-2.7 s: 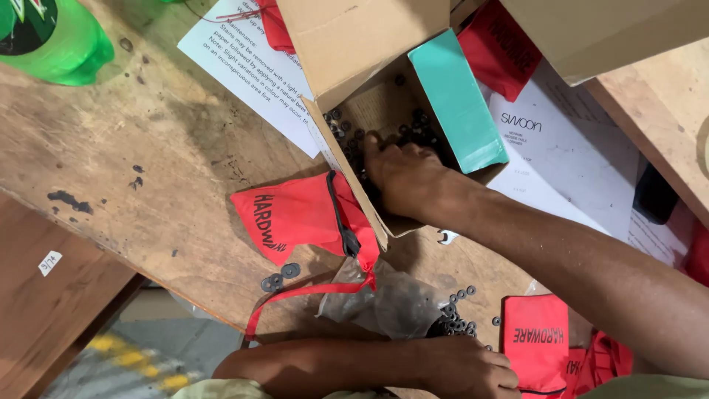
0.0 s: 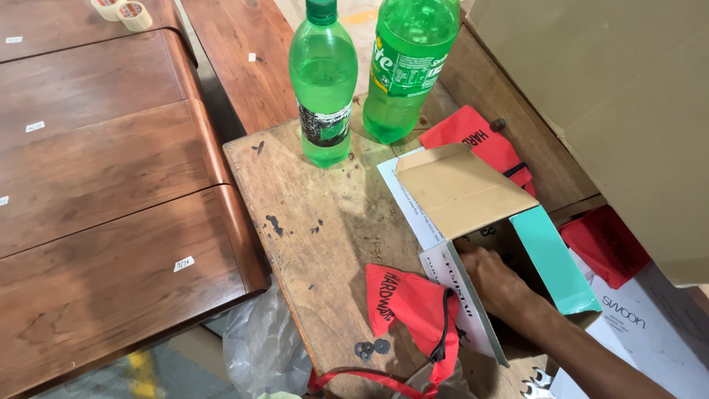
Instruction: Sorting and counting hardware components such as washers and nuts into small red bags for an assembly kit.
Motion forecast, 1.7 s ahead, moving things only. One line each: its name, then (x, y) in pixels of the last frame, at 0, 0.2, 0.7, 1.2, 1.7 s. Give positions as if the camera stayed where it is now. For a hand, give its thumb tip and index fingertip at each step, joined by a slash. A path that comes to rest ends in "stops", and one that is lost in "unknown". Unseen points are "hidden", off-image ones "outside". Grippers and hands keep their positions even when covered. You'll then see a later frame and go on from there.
right hand: (461, 283)/(455, 272) (465, 277)/(456, 267) (462, 278)/(457, 260) (498, 298)/(489, 280) outside

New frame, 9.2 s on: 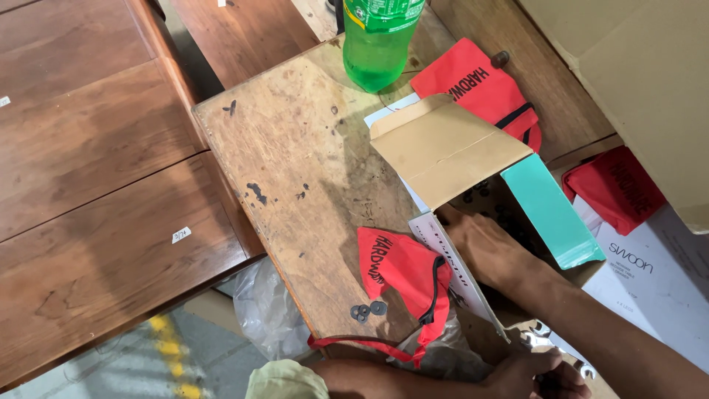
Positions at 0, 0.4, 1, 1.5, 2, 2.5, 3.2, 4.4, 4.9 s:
handful of black nuts: (549, 382) (549, 386) (548, 388) (547, 387) (542, 384) (558, 365) (585, 389) (578, 381) (578, 381)
left hand: (552, 354)/(563, 376) (552, 357)/(565, 381) (551, 360)/(562, 384) (549, 362)/(563, 385) (546, 353)/(566, 377) (550, 332)/(579, 356) (582, 345)/(624, 382) (569, 327)/(617, 371) (565, 323)/(616, 368)
right hand: (447, 244)/(448, 232) (450, 251)/(453, 250) (454, 243)/(446, 230) (459, 228)/(435, 220) (529, 277)/(516, 254) (587, 381)/(593, 359) outside/(633, 398) outside/(594, 389) outside/(578, 390)

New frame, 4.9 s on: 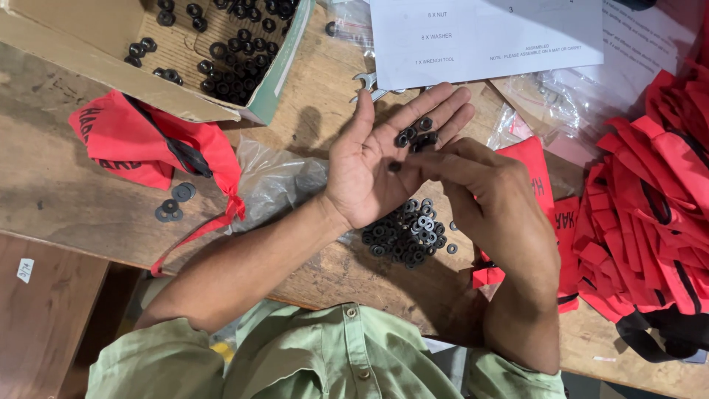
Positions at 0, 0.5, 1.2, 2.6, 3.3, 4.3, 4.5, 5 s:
handful of black nuts: (417, 137) (417, 139) (415, 137) (438, 148) (439, 130) (440, 125) (446, 124) (441, 130)
left hand: (356, 87)/(450, 86) (361, 90)/(450, 89) (358, 87)/(449, 86) (391, 102)/(464, 104) (384, 86)/(468, 85) (383, 80)/(472, 78) (387, 82)/(476, 83) (388, 82)/(475, 86)
right hand: (446, 179)/(412, 151) (468, 142)/(467, 124) (481, 169)/(450, 133) outside (469, 146)/(464, 119) (453, 183)/(427, 156) (453, 172)/(434, 136) (465, 155)/(451, 114)

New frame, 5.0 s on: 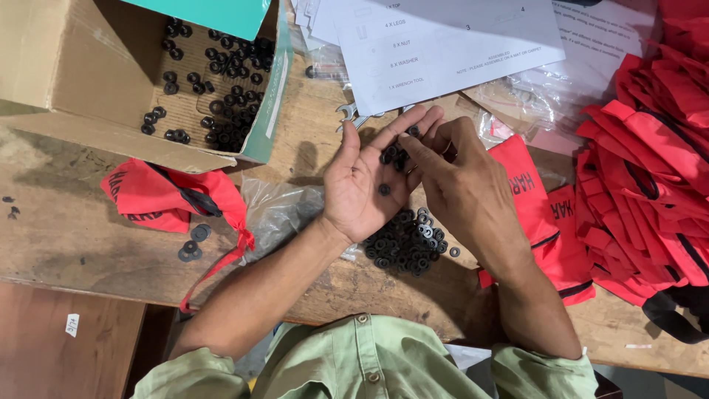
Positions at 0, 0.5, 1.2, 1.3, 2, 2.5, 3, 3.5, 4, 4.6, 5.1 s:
red zippered HARDWARE pouch: (524, 197) (524, 197) (524, 197) (524, 197) (524, 197) (524, 197) (524, 197) (524, 197) (524, 197) (524, 197) (539, 214)
handful of black nuts: (398, 152) (397, 149) (402, 147) (402, 147) (402, 148) (403, 151) (405, 150) (407, 153) (413, 172) (496, 252) (551, 305)
left hand: (341, 119)/(423, 108) (341, 116)/(424, 106) (347, 114)/(426, 105) (347, 114)/(427, 105) (346, 115)/(426, 107) (348, 115)/(429, 107) (348, 115)/(429, 108) (349, 118)/(432, 111) (359, 136)/(437, 127) (531, 262)/(535, 257) (527, 263)/(533, 246)
right hand: (426, 170)/(402, 136) (486, 143)/(479, 98) (568, 187)/(569, 146) (572, 191)/(574, 148) (443, 226)/(407, 194) (436, 229)/(404, 188) (454, 223)/(421, 180) (507, 169)/(519, 135) (643, 218)/(646, 205) (490, 240)/(469, 221) (582, 301)/(559, 275)

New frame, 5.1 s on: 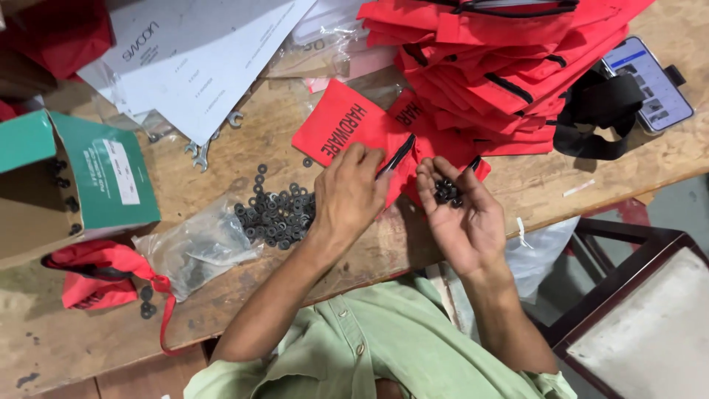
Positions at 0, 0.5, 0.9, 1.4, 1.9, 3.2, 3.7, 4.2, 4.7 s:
red zippered HARDWARE pouch: (349, 131) (390, 123) (402, 130) (384, 130) (369, 152) (341, 146) (348, 144) (332, 155) (207, 44)
handful of black nuts: (448, 192) (419, 174) (413, 165) hidden hidden hidden hidden hidden hidden
left hand: (386, 172)/(381, 155) (397, 159)/(399, 146) (379, 146)/(382, 131) (365, 154)/(370, 138) (353, 200)/(360, 188) (359, 203)/(348, 174) (345, 199)/(332, 178) (326, 196)/(319, 171) (281, 234)/(279, 219)
right hand: (471, 171)/(438, 163) (451, 150)/(430, 154) (457, 135)/(423, 151) (456, 125)/(412, 149) (404, 212)/(399, 195) (369, 199)/(362, 180) (413, 148)/(417, 145) (390, 154)/(356, 130) (242, 42)/(200, 24)

